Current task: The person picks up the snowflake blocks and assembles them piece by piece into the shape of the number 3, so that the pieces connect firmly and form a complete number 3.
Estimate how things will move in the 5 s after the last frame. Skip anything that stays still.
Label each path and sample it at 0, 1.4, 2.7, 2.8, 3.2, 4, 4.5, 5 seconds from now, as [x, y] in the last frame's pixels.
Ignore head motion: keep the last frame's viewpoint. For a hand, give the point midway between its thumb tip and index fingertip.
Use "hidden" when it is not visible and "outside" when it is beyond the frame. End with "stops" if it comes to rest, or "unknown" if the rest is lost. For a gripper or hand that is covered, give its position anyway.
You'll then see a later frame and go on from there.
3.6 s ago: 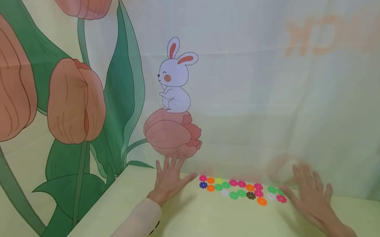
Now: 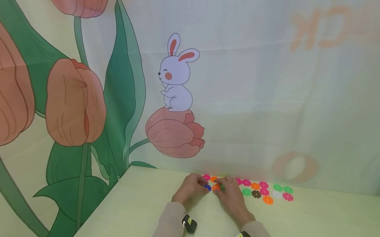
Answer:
blue snowflake block: [208, 188] [213, 192] [214, 189] [215, 189] [215, 189] [217, 188] [207, 184] [199, 182]
orange snowflake block: [216, 188] [221, 191] [220, 192] [220, 192] [221, 192] [221, 193] [208, 192] [198, 191]
left hand: [207, 182] [211, 183] [211, 181] [211, 181] [212, 181] [213, 180] [205, 176] [197, 174]
right hand: [212, 181] [220, 185] [219, 190] [219, 190] [219, 190] [219, 190] [221, 179] [212, 172]

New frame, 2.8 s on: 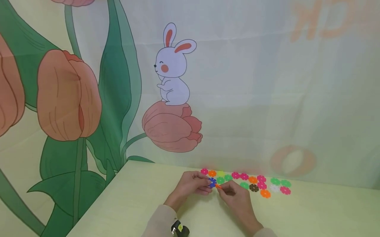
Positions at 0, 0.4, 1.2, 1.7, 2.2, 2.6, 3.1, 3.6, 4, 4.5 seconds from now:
blue snowflake block: [212, 183] [212, 183] [214, 182] [204, 179] [197, 177] [195, 177] [195, 177] [200, 179] [210, 182] [217, 188]
orange snowflake block: [218, 186] [218, 186] [218, 187] [206, 186] [195, 185] [195, 185] [195, 185] [200, 187] [211, 191] [219, 197]
pink snowflake block: [205, 172] [205, 172] [205, 172] [205, 172] [205, 172] [204, 172] [205, 175] [210, 174] [218, 173] [224, 178]
left hand: [209, 175] [209, 176] [210, 174] [203, 170] [195, 169] [193, 169] [193, 170] [197, 172] [206, 175] [213, 178]
right hand: [217, 184] [217, 184] [216, 184] [219, 173] [210, 166] [204, 168] [204, 171] [208, 171] [217, 168] [223, 172]

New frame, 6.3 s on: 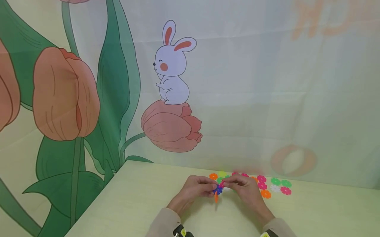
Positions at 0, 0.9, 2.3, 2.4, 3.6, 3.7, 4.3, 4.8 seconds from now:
blue snowflake block: [218, 190] [213, 187] [208, 182] [208, 182] [217, 191] stops
orange snowflake block: [216, 198] [213, 196] [208, 191] [208, 191] [215, 200] stops
pink snowflake block: [221, 186] [216, 182] [211, 177] [211, 177] [222, 186] stops
orange snowflake block: [213, 176] [213, 176] [215, 176] [216, 175] [228, 180] stops
left hand: [215, 179] [211, 179] [206, 174] [206, 174] [215, 181] stops
right hand: [221, 177] [222, 172] [213, 171] [214, 169] [228, 174] stops

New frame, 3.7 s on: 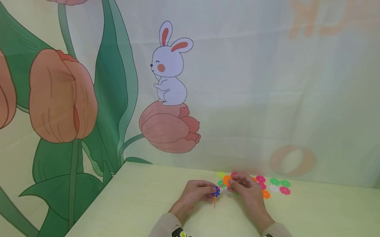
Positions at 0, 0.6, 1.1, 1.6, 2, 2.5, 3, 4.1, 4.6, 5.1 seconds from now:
blue snowflake block: [216, 192] [216, 192] [216, 192] [216, 192] [216, 194] [217, 203] [219, 203] [219, 205] [220, 207] [221, 207]
orange snowflake block: [214, 201] [214, 201] [215, 201] [215, 202] [215, 202] [222, 211] [226, 211] [225, 213] [226, 216] [227, 216]
pink snowflake block: [221, 187] [221, 187] [221, 187] [220, 188] [220, 189] [219, 195] [218, 195] [219, 196] [220, 198] [221, 199]
orange snowflake block: [227, 180] [227, 181] [227, 181] [225, 183] [225, 184] [220, 188] [218, 188] [219, 189] stops
right hand: [227, 175] [227, 176] [227, 176] [225, 177] [224, 178] [220, 179] [226, 175] stops

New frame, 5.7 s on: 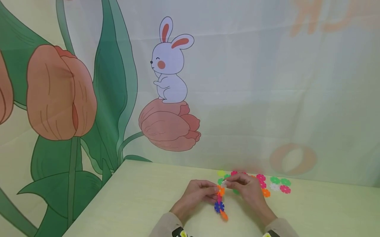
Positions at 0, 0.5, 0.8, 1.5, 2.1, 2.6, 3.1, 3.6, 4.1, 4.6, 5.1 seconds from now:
orange snowflake block: [224, 215] [223, 215] [223, 214] [234, 213] stops
right hand: [224, 177] [222, 178] [222, 177] [219, 177] [225, 169] [223, 172] [222, 174] [224, 172] [224, 174] [227, 175] [227, 168]

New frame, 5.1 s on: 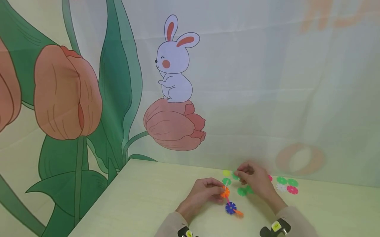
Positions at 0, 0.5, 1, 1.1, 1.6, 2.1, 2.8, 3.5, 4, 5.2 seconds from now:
blue snowflake block: [231, 208] [229, 210] [228, 211] [226, 211] [225, 211] [225, 211] [223, 212] [232, 215] [236, 218] [238, 216]
orange snowflake block: [239, 213] [236, 217] [236, 218] [235, 217] [233, 218] [232, 218] [229, 219] [240, 219] [245, 219] [246, 217]
pink snowflake block: [228, 200] [227, 202] [226, 203] [225, 202] [224, 203] [224, 203] [223, 204] [228, 207] [230, 212] [231, 210]
orange snowflake block: [225, 193] [225, 194] [225, 195] [224, 195] [223, 195] [223, 196] [223, 198] [224, 198] [224, 205] [225, 204]
white snowflake block: [226, 184] [227, 186] [228, 187] [227, 187] [226, 187] [225, 188] [226, 191] [226, 189] [224, 195] [223, 195]
green snowflake block: [236, 176] [233, 180] [232, 182] [231, 183] [231, 183] [231, 184] [232, 187] [227, 183] [225, 189] [223, 188]
right hand: [233, 168] [231, 171] [231, 175] [231, 175] [230, 175] [230, 176] [230, 178] [227, 175] [227, 173] [223, 177]

